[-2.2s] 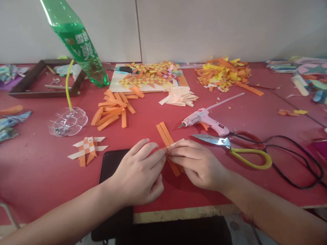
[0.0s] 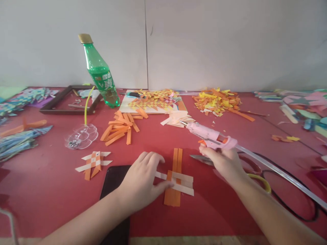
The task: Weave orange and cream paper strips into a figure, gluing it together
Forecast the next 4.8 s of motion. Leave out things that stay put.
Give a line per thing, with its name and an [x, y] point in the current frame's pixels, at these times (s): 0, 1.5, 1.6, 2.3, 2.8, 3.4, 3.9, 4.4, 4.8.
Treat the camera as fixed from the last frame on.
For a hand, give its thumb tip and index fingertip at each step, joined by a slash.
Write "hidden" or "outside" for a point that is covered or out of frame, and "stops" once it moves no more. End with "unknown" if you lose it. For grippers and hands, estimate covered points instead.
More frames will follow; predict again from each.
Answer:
orange and cream paper strip weave: [175, 180] [160, 151] [161, 152] [163, 151] [164, 152] [165, 152] [157, 147] [171, 166] [177, 186]
pink hot glue gun: [211, 135] [205, 165] [199, 168] [195, 168] [196, 169] [197, 169] [198, 137] [190, 140] [183, 137]
left hand: [169, 180]/[163, 166] [156, 150]/[149, 141] [158, 151]/[154, 146] [159, 153]/[148, 135] [159, 155]/[148, 136] [159, 154]/[148, 134] [150, 145]/[144, 137] [164, 161]/[161, 152] [174, 181]/[176, 168]
right hand: [200, 146]/[202, 146] [196, 162]/[192, 157] [195, 165]/[191, 161] [196, 164]/[191, 166] [195, 165]/[193, 167] [197, 165]/[195, 168] [198, 149]/[200, 144] [198, 144]/[204, 142] [186, 171]/[179, 163]

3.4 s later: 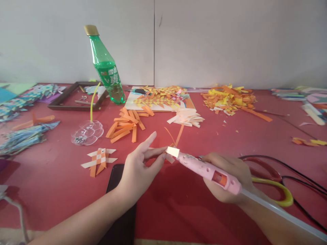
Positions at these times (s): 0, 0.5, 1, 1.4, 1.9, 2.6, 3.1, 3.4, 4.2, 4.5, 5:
orange and cream paper strip weave: [172, 152] [165, 147] [180, 168] [187, 189] [183, 186] [179, 178] [181, 176] [182, 169] [179, 170] [179, 170] [180, 167]
pink hot glue gun: [208, 172] [208, 137] [199, 140] [194, 137] stops
left hand: [167, 154]/[154, 132] [157, 145]/[150, 135] [172, 162]/[169, 152] [182, 184]/[184, 170] [178, 173]/[178, 164] [179, 167]/[175, 156] [179, 168]/[173, 157] [175, 162]/[168, 152] [178, 167]/[175, 172] [178, 164]/[177, 170] [175, 161]/[175, 165]
right hand: [207, 168]/[205, 171] [208, 150]/[210, 144] [209, 145]/[215, 143] [196, 174]/[189, 166] [192, 183]/[184, 183] [195, 192]/[185, 189] [200, 173]/[200, 156] [192, 178]/[189, 157] [188, 171]/[195, 178] [189, 168]/[200, 181] [190, 167]/[195, 177]

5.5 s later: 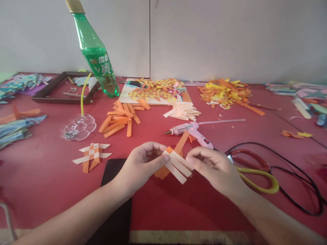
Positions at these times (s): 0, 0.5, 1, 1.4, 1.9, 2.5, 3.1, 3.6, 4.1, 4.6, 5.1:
orange and cream paper strip weave: [174, 161] [173, 161] [174, 167] [175, 171] [175, 173] [181, 180] [183, 181] [181, 186] [182, 191] [182, 186] [181, 183]
left hand: [170, 155]/[167, 152] [173, 158]/[167, 149] [173, 164]/[175, 157] [175, 169]/[177, 161] [180, 169]/[175, 167] [182, 172]/[181, 171] [185, 176]/[179, 173] [182, 183]/[179, 176] [186, 189]/[177, 175] [184, 182]/[177, 174] [185, 180]/[179, 179]
right hand: [186, 158]/[188, 166] [182, 162]/[188, 176] [186, 173]/[189, 184] [189, 167]/[178, 165] [183, 171]/[174, 161] [182, 166]/[185, 173] [181, 168]/[187, 177] [182, 177]/[192, 183] [181, 177]/[190, 185] [185, 176]/[188, 184] [184, 175]/[188, 181]

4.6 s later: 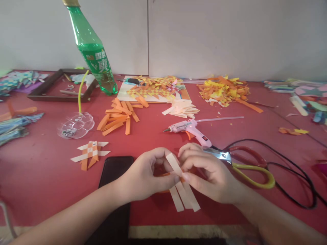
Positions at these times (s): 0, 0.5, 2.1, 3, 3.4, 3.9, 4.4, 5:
orange and cream paper strip weave: [180, 182] [180, 179] [173, 155] [180, 155] [174, 155] [174, 152] [174, 152] [178, 157]
left hand: [182, 178]/[175, 170] [183, 177]/[177, 176] [171, 152]/[162, 146] [176, 158]/[173, 162] [176, 155]/[172, 160] [175, 153]/[174, 160] [177, 156]/[178, 163] [178, 163]/[172, 165]
right hand: [183, 172]/[187, 180] [182, 171]/[186, 178] [185, 168]/[204, 129] [195, 153]/[199, 147] [194, 155]/[192, 152] [191, 168]/[190, 170] [184, 175]/[178, 180] [184, 163]/[180, 160]

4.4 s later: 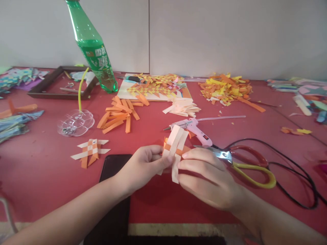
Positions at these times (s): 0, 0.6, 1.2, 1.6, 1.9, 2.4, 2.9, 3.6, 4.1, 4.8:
orange and cream paper strip weave: [174, 151] [178, 156] [181, 160] [182, 165] [182, 165] [165, 140] [161, 134] [162, 135] [163, 139] [164, 140]
pink hot glue gun: [190, 127] [190, 127] [190, 127] [190, 127] [190, 127] [194, 125] [212, 118] [211, 144] [201, 161] [201, 161]
left hand: [177, 154]/[178, 161] [179, 161]/[172, 163] [178, 160]/[173, 170] [180, 166]/[172, 178] [182, 171]/[172, 177] [163, 139]/[162, 149] [157, 135]/[160, 139] [158, 137]/[165, 141] [160, 143]/[164, 146] [161, 146]/[163, 149]
right hand: [184, 173]/[178, 179] [184, 162]/[181, 159] [178, 169]/[174, 167] [180, 173]/[181, 173] [180, 171]/[183, 174] [205, 134]/[204, 123] [212, 131]/[214, 125] [199, 148]/[195, 142] [196, 160]/[192, 154] [199, 158]/[196, 159]

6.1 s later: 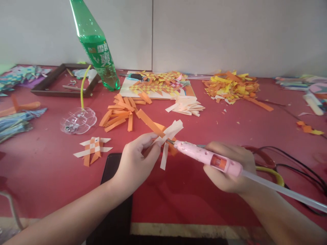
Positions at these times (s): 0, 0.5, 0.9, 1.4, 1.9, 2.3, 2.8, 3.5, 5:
orange and cream paper strip weave: [165, 139] [165, 138] [166, 138] [170, 141] [182, 163] [185, 172] [183, 163] [186, 167] [183, 168]
pink hot glue gun: [206, 157] [209, 156] [227, 120] [203, 127] stops
left hand: [161, 142]/[165, 143] [161, 141]/[162, 144] [161, 140]/[155, 139] [168, 144]/[163, 142] [178, 161]/[182, 162] [181, 163]/[181, 162] [178, 161]/[175, 159] [183, 164]/[179, 164] [181, 164]/[181, 161]
right hand: [211, 158]/[217, 167] [212, 158]/[222, 168] [215, 133]/[219, 136] [205, 132]/[219, 146] [201, 160]/[191, 149] [203, 169]/[190, 168] [191, 166]/[197, 161] [196, 159]/[201, 165] [197, 153]/[192, 150]

